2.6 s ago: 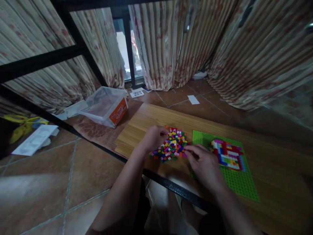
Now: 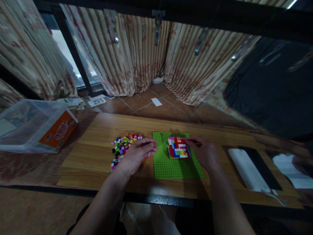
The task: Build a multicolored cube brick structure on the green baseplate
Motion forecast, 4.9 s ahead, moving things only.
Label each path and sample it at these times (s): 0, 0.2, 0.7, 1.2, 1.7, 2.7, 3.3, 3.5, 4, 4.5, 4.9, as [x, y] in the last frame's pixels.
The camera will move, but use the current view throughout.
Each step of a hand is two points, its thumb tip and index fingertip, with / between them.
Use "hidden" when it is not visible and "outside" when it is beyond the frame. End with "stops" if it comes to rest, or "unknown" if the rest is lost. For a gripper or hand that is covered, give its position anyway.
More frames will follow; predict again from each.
left hand: [157, 145]/[156, 143] [156, 145]/[155, 143] [155, 144]/[154, 142] [154, 143]/[153, 142] [153, 143]/[153, 142] [153, 140]/[155, 141] [155, 134]/[166, 141] [158, 136]/[168, 143] [161, 139]/[165, 143] [158, 139]/[162, 143] [159, 140]/[162, 144]
right hand: [187, 140]/[185, 141] [187, 140]/[185, 141] [188, 141]/[185, 141] [189, 140]/[187, 138] [189, 140]/[187, 137] [185, 138]/[186, 137] [159, 151]/[156, 149] [161, 151]/[158, 152] [191, 138]/[190, 139] [189, 139]/[187, 140] [188, 140]/[187, 140]

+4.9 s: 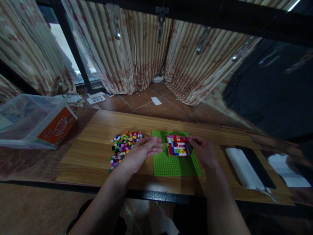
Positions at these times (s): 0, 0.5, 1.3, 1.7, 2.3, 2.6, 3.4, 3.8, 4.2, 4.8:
left hand: [159, 138]/[161, 142] [160, 141]/[161, 143] [163, 144]/[162, 145] [167, 146]/[164, 147] [176, 154]/[174, 148] [176, 156]/[174, 148] [197, 187]/[177, 151] [209, 202]/[186, 163] [225, 207]/[201, 165] [217, 214]/[200, 189]
right hand: [187, 138]/[186, 139] [187, 138]/[186, 140] [185, 137]/[185, 138] [189, 133]/[186, 138] [185, 136]/[182, 138] [192, 133]/[184, 138] [191, 133]/[186, 136] [192, 131]/[187, 132] [178, 135]/[175, 133] [171, 136]/[170, 135]

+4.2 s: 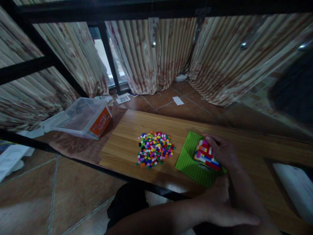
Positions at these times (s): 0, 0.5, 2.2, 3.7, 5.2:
left hand: [270, 232]/[234, 176] outside/[231, 202] outside [161, 137]/[159, 147] [143, 141]/[148, 145]
right hand: [206, 138]/[202, 136] [198, 138]/[195, 137] [159, 139]/[159, 136] [159, 144]/[158, 138] [155, 154]/[154, 151]

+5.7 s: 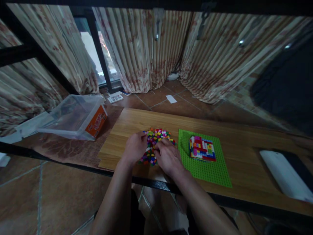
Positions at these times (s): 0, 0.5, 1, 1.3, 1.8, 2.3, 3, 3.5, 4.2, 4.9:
small bright pink brick: hidden hidden [172, 136] [173, 136] [185, 135] [194, 137] [195, 137] [196, 138] [196, 138] hidden
left hand: [145, 137]/[150, 141] [147, 135]/[150, 138] [169, 141]/[174, 134] [174, 141]/[179, 137] [185, 138]/[187, 134] [194, 140]/[197, 136] [193, 138]/[195, 136] [195, 138]/[195, 135] [194, 139]/[197, 137] [210, 162]/[205, 148]
right hand: [156, 151]/[154, 150] [153, 148]/[152, 150] [172, 134]/[171, 134] [175, 136]/[173, 135] [211, 127]/[208, 128] [219, 128]/[215, 129] [215, 130]/[211, 132] [213, 132]/[208, 133] [206, 136]/[203, 138] [211, 133]/[209, 137]

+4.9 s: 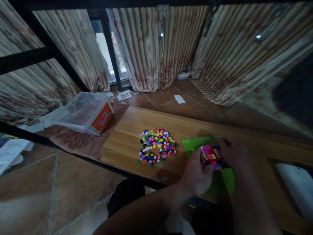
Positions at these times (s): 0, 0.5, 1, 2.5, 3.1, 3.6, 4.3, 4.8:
green baseplate with multicolored brick structure: [209, 164] [221, 163] [219, 163] [222, 161] [222, 160] [221, 161] [218, 161] [219, 162]
left hand: [213, 168]/[209, 153] [210, 177]/[216, 175] [175, 148]/[177, 145] [209, 156]/[212, 147] [207, 155]/[209, 144] [207, 154]/[207, 147] [205, 160]/[204, 154] [209, 161]/[208, 144]
right hand: [217, 138]/[216, 142] [217, 138]/[216, 139] [213, 139]/[211, 140] [213, 138]/[208, 140] [213, 138]/[208, 139] [212, 138]/[208, 139] [224, 140]/[217, 141] [228, 141]/[221, 141]

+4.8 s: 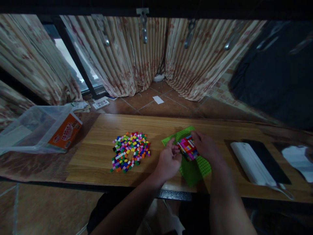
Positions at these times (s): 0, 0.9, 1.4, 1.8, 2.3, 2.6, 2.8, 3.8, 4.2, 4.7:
left hand: [179, 155]/[177, 139] [174, 149]/[176, 135] [169, 145]/[171, 136] [158, 142]/[161, 134] [121, 131]/[121, 126] [118, 133]/[118, 128] [118, 134]/[118, 128] [132, 145]/[136, 145] [130, 146]/[135, 144] [131, 147]/[135, 148]
right hand: [193, 133]/[189, 134] [195, 135]/[196, 143] [193, 139]/[194, 150] [188, 139]/[186, 141] [149, 150]/[147, 150] [148, 150]/[147, 149] [145, 150]/[144, 150] [143, 147]/[141, 149] stops

